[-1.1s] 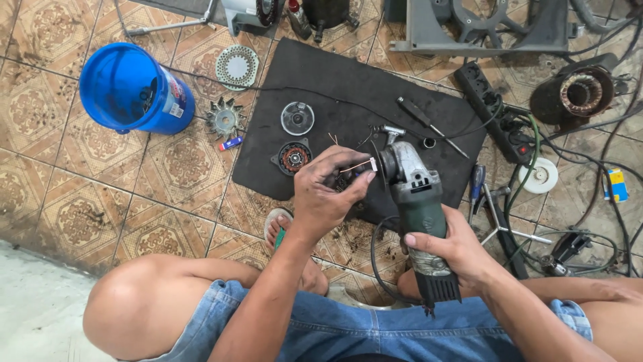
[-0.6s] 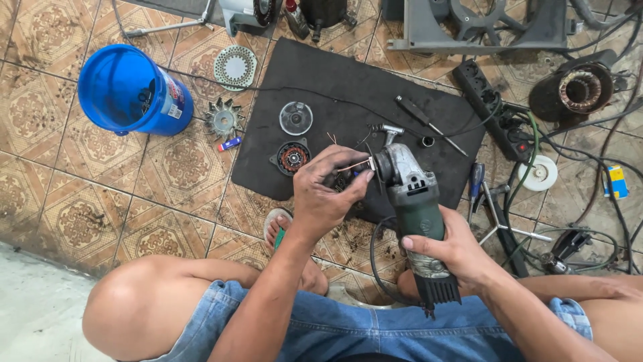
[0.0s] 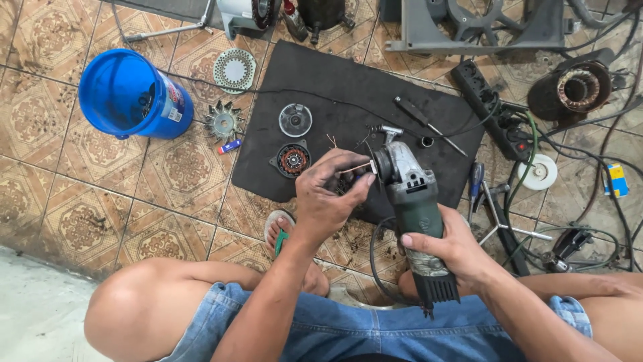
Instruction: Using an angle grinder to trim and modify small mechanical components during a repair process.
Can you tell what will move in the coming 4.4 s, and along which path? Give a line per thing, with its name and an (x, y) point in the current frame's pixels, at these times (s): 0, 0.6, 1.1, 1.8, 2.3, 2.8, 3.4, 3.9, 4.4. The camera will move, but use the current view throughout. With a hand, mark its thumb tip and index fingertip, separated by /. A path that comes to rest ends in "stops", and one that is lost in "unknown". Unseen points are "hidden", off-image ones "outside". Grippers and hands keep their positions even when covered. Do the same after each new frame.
green and silver angle grinder: (417, 216) (437, 199) (439, 201) (416, 217) (416, 217) (415, 217) (418, 221) stops
small carbon brush with copper lead: (372, 167) (414, 212) (404, 203) (365, 167) (366, 168) (368, 170) (366, 169) (367, 169) (374, 176)
left hand: (376, 174)/(369, 159) (407, 223)/(410, 204) (404, 216)/(401, 195) (369, 177)/(359, 161) (371, 178)/(362, 163) (373, 182)/(363, 165) (370, 177)/(361, 162) (371, 178)/(362, 163) (379, 185)/(370, 170)
right hand: (406, 245)/(407, 227) (420, 218)/(422, 209) (420, 219)/(423, 209) (407, 249)/(404, 227) stops

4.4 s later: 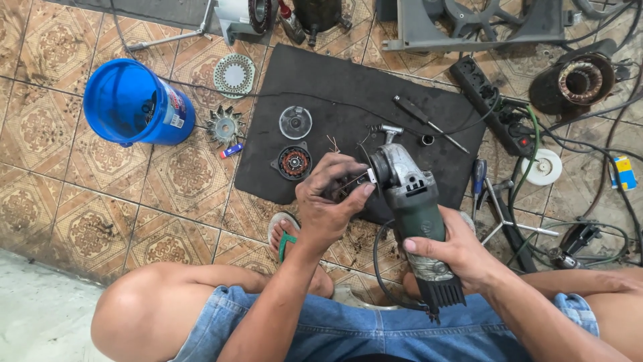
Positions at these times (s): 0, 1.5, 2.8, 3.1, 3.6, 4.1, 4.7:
green and silver angle grinder: (420, 219) (420, 215) (411, 153) (370, 119) (369, 110) stops
small carbon brush with copper lead: (370, 176) (367, 185) (374, 226) (334, 203) (323, 194) (338, 173) (439, 176)
left hand: (374, 185)/(365, 170) (370, 194)/(362, 178) (373, 238)/(370, 219) (335, 215)/(326, 198) (328, 202)/(319, 188) (348, 177)/(344, 168) (336, 205)/(329, 173)
right hand: (407, 249)/(405, 229) (404, 240)/(406, 223) (410, 148)/(402, 157) (378, 112)/(364, 121) (372, 134)/(396, 115) (342, 179)/(335, 165) (451, 188)/(448, 174)

